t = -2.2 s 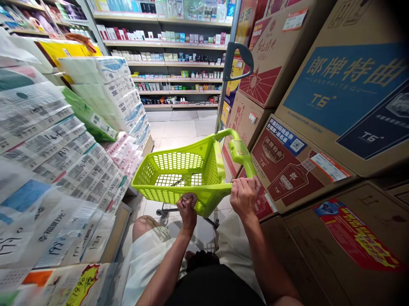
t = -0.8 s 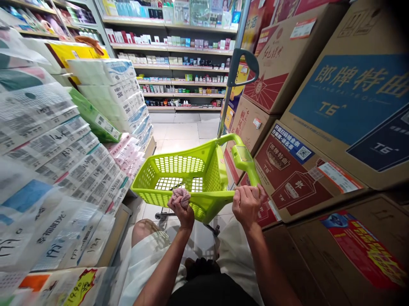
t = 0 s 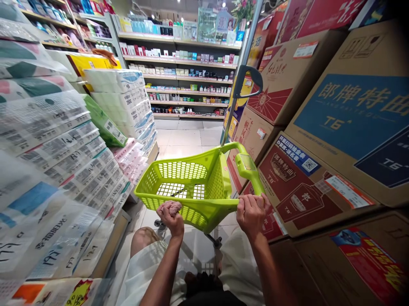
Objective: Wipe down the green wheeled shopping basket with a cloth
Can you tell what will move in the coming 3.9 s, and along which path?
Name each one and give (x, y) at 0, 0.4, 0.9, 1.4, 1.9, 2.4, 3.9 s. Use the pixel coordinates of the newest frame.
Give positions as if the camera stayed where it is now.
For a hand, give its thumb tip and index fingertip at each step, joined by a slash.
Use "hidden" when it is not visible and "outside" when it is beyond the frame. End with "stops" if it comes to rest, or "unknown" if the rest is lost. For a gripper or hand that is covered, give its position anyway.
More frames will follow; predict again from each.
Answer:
pinkish cleaning cloth: (171, 208) (165, 200) (164, 205) (164, 203) (167, 202) (168, 210) (153, 209)
left hand: (175, 211)/(174, 207) (170, 208)/(167, 205) (168, 211)/(166, 207) (169, 207)/(165, 204) (170, 205)/(166, 206) (169, 212)/(166, 210) (157, 212)/(153, 211)
right hand: (241, 200)/(237, 202) (240, 199)/(238, 202) (239, 200)/(237, 203) (222, 200)/(222, 202) (190, 202)/(191, 203) (189, 204)/(187, 200) (201, 198)/(202, 199)

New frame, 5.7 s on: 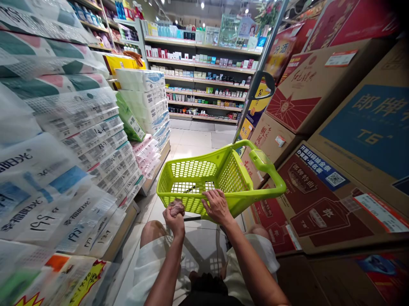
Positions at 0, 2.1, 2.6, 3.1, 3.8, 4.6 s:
green wheeled shopping basket: (210, 180) (218, 180) (218, 178) (218, 178) (220, 183) (221, 179)
pinkish cleaning cloth: (176, 207) hidden (184, 201) (189, 205) (185, 216) (183, 202)
right hand: (202, 199)/(201, 194) (216, 194)/(215, 197) (223, 200)/(217, 192) (233, 199)/(227, 192) (228, 204)/(221, 199) (214, 211)/(206, 207)

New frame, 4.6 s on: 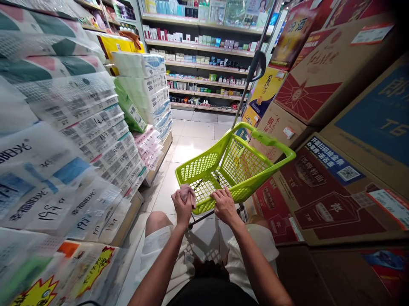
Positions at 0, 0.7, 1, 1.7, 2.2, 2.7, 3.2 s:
pinkish cleaning cloth: (187, 194) (183, 202) (180, 195) (174, 180) (174, 181) (179, 185) hidden
right hand: (217, 203)/(209, 199) (213, 207)/(205, 205) (210, 208)/(202, 203) (211, 216)/(210, 214) (195, 217)/(199, 218) (198, 223)/(202, 224) (208, 208)/(211, 211)

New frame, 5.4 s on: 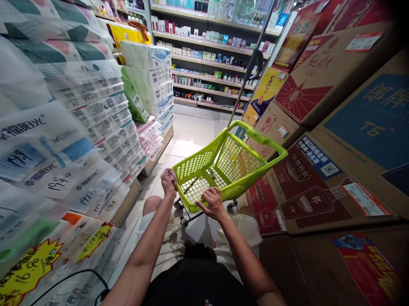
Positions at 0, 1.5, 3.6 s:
pinkish cleaning cloth: (169, 176) hidden (175, 193)
right hand: (196, 202)/(202, 203) (204, 184)/(208, 186) (209, 186)/(211, 191)

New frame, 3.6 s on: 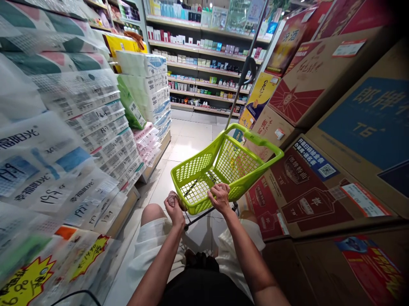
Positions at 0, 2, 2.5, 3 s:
pinkish cleaning cloth: (174, 200) (174, 195) (182, 193) (193, 200)
left hand: (176, 196)/(172, 198) (176, 196)/(172, 198) (185, 194)/(182, 195) (198, 198)/(194, 200)
right hand: (208, 191)/(210, 196) (215, 199)/(219, 209) (197, 207)/(205, 209) (213, 203)/(218, 210)

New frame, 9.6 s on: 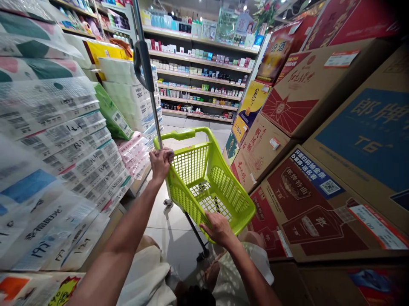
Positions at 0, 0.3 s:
pinkish cleaning cloth: (167, 156) (184, 178)
left hand: (168, 160)/(169, 156) (181, 176)/(183, 174)
right hand: (201, 224)/(201, 214) (217, 218)/(213, 208)

